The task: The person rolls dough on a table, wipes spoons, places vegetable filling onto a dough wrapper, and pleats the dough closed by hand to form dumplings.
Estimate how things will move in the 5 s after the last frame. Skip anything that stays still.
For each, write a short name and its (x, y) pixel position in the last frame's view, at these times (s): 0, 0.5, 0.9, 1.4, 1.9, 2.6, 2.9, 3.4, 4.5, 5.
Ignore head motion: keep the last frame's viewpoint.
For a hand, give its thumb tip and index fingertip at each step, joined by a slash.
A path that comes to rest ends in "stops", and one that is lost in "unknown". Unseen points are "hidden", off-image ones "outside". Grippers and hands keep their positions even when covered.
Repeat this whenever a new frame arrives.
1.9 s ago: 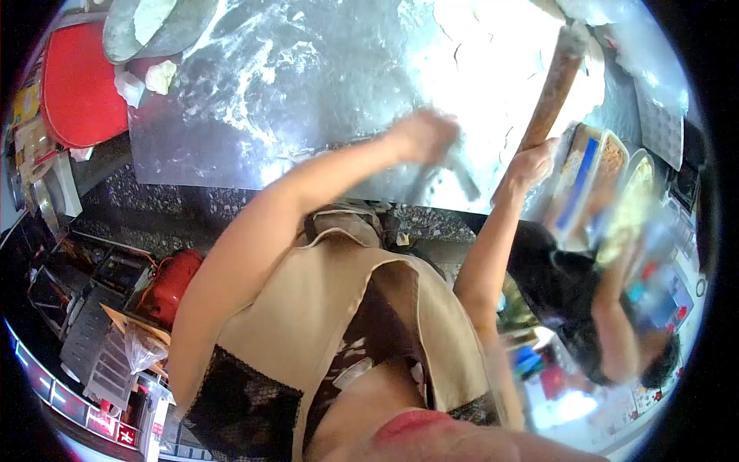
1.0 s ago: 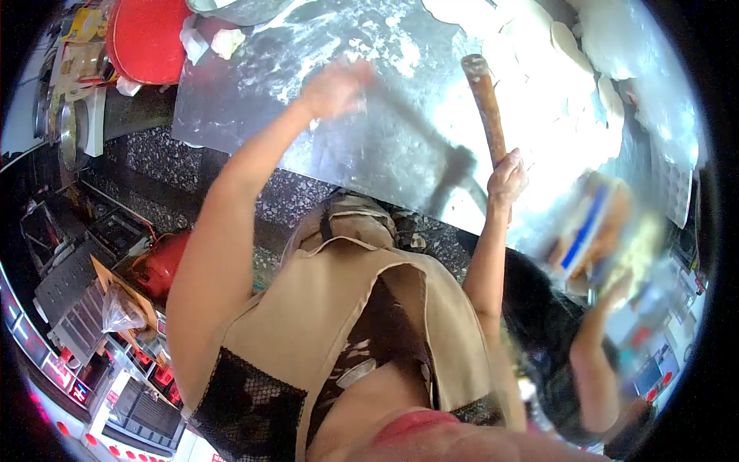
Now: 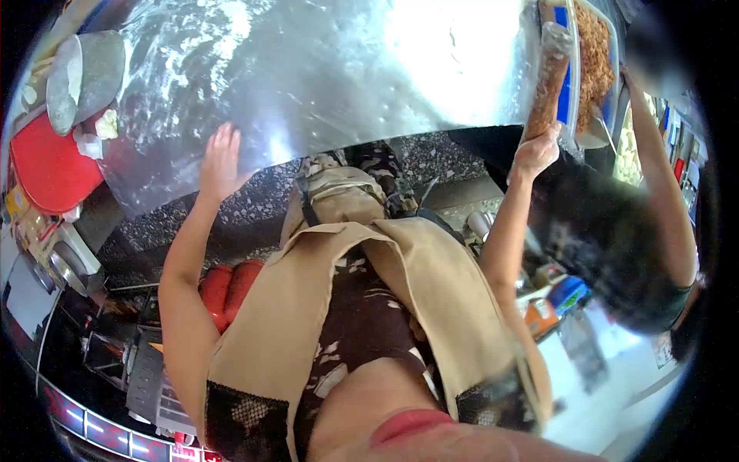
wooden rolling pin: (543, 113) (545, 184) (436, 97) outside outside outside stops
plastic tub of orange-brown filling: (587, 69) (587, 69) (587, 69) (587, 69) (587, 69) (587, 69) (587, 69) (587, 69) (578, 74) (573, 98)
metal spoon: hidden hidden hidden hidden hidden (580, 128) (613, 110) (605, 94) outside (572, 12)
metal spoon: (603, 127) (603, 127) (603, 127) (603, 127) (603, 127) (596, 121) (626, 137) (606, 140) (595, 155) (604, 135)
left hand: (251, 168)/(234, 128) (511, 129)/(506, 86) (366, 70)/(353, 35) (186, 49)/(157, 48) outside (577, 131)/(573, 116) (603, 112)/(596, 104) (597, 86)/(590, 81) outside (569, 38)/(555, 42)
right hand: (554, 125)/(535, 121) (562, 207)/(544, 200) (466, 132)/(462, 139) (281, 4)/outside (605, 116)/(614, 104) (603, 140)/(604, 136) (623, 166)/(620, 163) (608, 166)/(608, 166) (592, 154)/(579, 148) (598, 145)/(588, 139)

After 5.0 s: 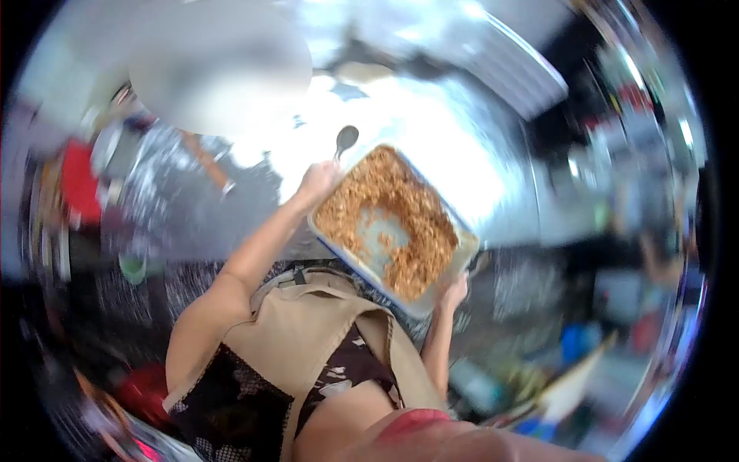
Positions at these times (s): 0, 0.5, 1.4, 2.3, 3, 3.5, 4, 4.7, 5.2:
plastic tub of orange-brown filling: (393, 229) (322, 284) (132, 183) (139, 116) (161, 74) (153, 38) stops
metal spoon: (343, 144) (222, 298) (104, 220) (136, 96) (161, 40) (182, 7) (139, 41) (109, 48) (225, 108)
metal spoon: (475, 262) (445, 207) (168, 114) (158, 110) hidden hidden (133, 68) (115, 96) (206, 259)
metal pot of chopped green vegetable filling: hidden hidden (187, 37) (187, 37) (187, 37) (183, 40) (139, 75) (118, 88) (212, 186)
wide steel bowl of olive-green filling: hidden (157, 70) (157, 70) (157, 70) (186, 14) outside outside outside hidden
left hand: (336, 169)/(334, 178) (241, 310)/(256, 309) (108, 225)/(113, 222) (133, 102)/(137, 106) (161, 18)/(166, 17) (176, 12)/(178, 16) (132, 46)/(136, 50) (105, 59)/(112, 60) (208, 117)/(219, 127)
right hand: (460, 273)/(451, 272) (421, 236)/(427, 241) (162, 126)/(170, 136) (152, 120)/(158, 123) (147, 106)/(149, 111) (131, 77)/(134, 78) (125, 69)/(127, 71) (101, 104)/(105, 105) (184, 238)/(190, 234)

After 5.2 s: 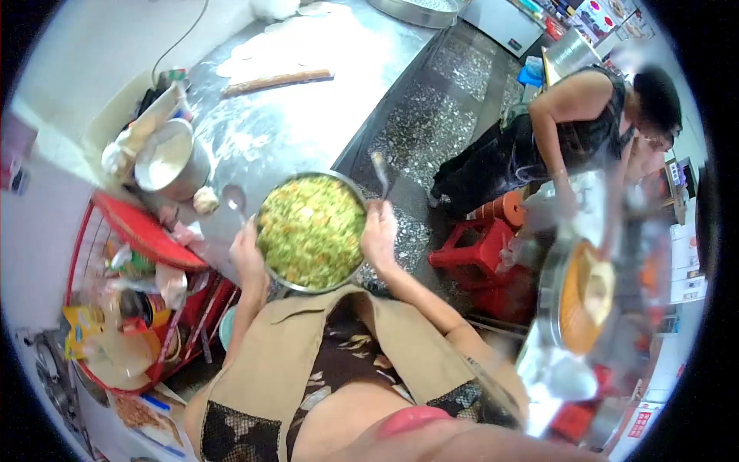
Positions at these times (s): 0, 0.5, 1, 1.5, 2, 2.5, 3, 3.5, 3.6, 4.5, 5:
metal spoon: (238, 204) (364, 31) (390, 3) (356, 14) (261, 89) (219, 104) (243, 52) (252, 40) (251, 40) (256, 46) (259, 49)
metal spoon: (381, 176) (420, 65) (432, 28) outside (277, 89) (238, 99) (259, 64) (266, 57) (264, 57) (268, 61) (274, 60)
metal pot of chopped green vegetable filling: (312, 231) (393, 95) (403, 51) (403, 31) stops
white paper tissue: (188, 230) (188, 230) (188, 230) (188, 230) (188, 230) (197, 177) (254, 75) (256, 72) (250, 74) (204, 97) (241, 73)
left hand: (247, 223)/(256, 216) (359, 58)/(366, 62) (385, 21)/(389, 25) (358, 34)/(363, 35) (258, 126)/(251, 131) (198, 177)/(196, 184) (244, 89)/(246, 80) (252, 73)/(249, 72) (247, 76)/(245, 76) (208, 99)/(199, 97) (231, 75)/(231, 68)
right hand: (371, 205)/(364, 209) (435, 63)/(430, 70) (430, 29)/(427, 35) (411, 9)/(412, 14) (292, 94)/(292, 101) (256, 107)/(257, 116) (271, 77)/(272, 86) (279, 69)/(279, 77) (279, 70)/(280, 78) (282, 71)/(285, 82) (286, 73)/(290, 83)

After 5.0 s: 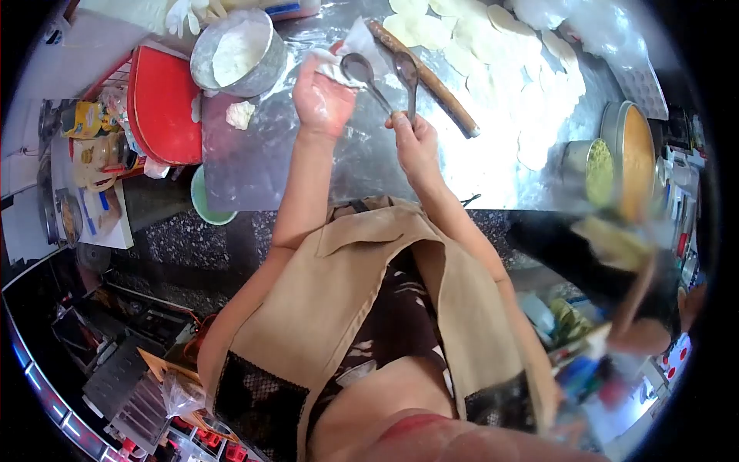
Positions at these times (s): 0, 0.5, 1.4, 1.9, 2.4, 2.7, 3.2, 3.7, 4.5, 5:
metal spoon: (366, 80) (385, 96) (573, 154) (636, 206) (632, 200) (640, 212) hidden hidden hidden hidden
metal spoon: (409, 82) (416, 79) (561, 159) (566, 150) (570, 141) (573, 135) (518, 114) (486, 117) (485, 118) (484, 106)
white paper tissue: (350, 60) (372, 67) (546, 120) (577, 163) (581, 157) (569, 143) (538, 131) (504, 121) (496, 111) (501, 80)
left hand: (330, 56)/(342, 44) (364, 83)/(371, 61) (521, 95)/(523, 88) (560, 166)/(556, 148) (564, 150)/(561, 134) (546, 127)/(546, 116) (502, 104)/(521, 101) (461, 96)/(475, 89) (459, 99)/(466, 92) (479, 94)/(485, 77)
right hand: (396, 116)/(388, 129) (400, 117)/(390, 128) (551, 180)/(540, 181) (628, 217)/(624, 221) (626, 202)/(627, 199) (575, 162)/(563, 171) (523, 140)/(514, 156) (500, 143)/(496, 162) (509, 139)/(505, 155) (499, 127)/(486, 130)

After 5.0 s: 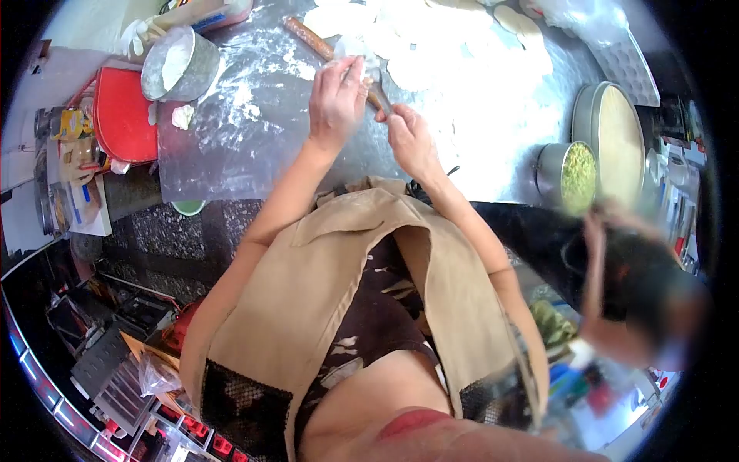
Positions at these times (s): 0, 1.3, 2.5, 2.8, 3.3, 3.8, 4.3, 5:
metal spoon: (374, 92) (388, 76) (369, 93) (390, 91) (383, 80) (379, 88) (386, 85) (296, 155)
white paper tissue: (356, 60) (359, 85) (359, 61) (339, 56) (367, 86) (377, 79) (403, 117) (280, 140)
left hand: (362, 80)/(363, 59) (345, 85)/(355, 71) (348, 85)/(353, 67) (340, 76)/(343, 58) (365, 100)/(371, 84) (367, 89)/(375, 72) (381, 124)/(397, 112) (276, 149)/(279, 134)
right hand: (394, 115)/(381, 121) (402, 116)/(386, 129) (395, 125)/(387, 139) (406, 122)/(400, 135) (398, 113)/(391, 123) (390, 115)/(381, 126) (407, 125)/(393, 132) (324, 161)/(327, 176)

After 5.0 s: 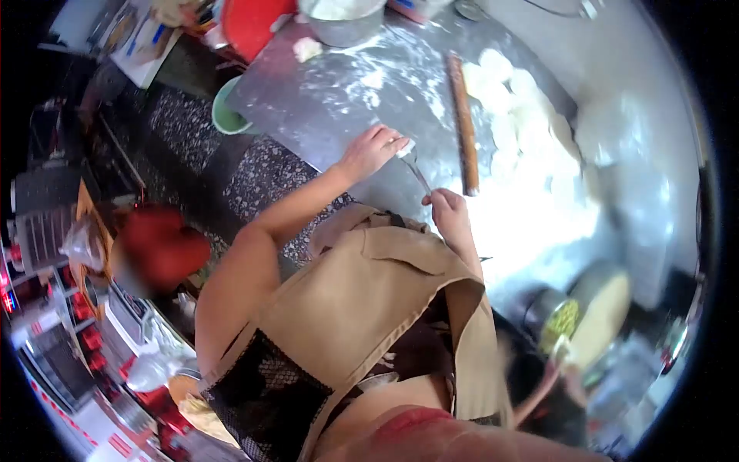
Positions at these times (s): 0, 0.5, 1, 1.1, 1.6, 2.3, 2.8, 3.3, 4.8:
metal spoon: (415, 171) (429, 110) (475, 193) (487, 230) (496, 279) hidden hidden (535, 297) (546, 352)
white paper tissue: (403, 147) (215, 95) hidden hidden hidden hidden hidden hidden hidden
bunch of round dough wrappers: (537, 196) (537, 196) (537, 196) (537, 196) (546, 202) (540, 221) (533, 234) (525, 225) (525, 225)
single round dough wrapper: hidden hidden hidden hidden (509, 175) (509, 175) (509, 175) (507, 178) (526, 302)
left hand: (394, 150)/(407, 142) (215, 110)/(213, 110) (328, 81)/(331, 64) (397, 122)/(408, 110) (526, 200)/(533, 185) (547, 232)/(559, 214) (542, 247)/(556, 230) (507, 171)/(503, 161) (537, 292)/(536, 298)
right hand: (435, 194)/(424, 205) (441, 153)/(433, 160) (482, 225)/(478, 229) (493, 257)/(490, 261) (514, 282)/(512, 286) (568, 233)/(564, 241) (572, 255)/(566, 259) (557, 275)/(549, 271) (554, 366)/(545, 353)

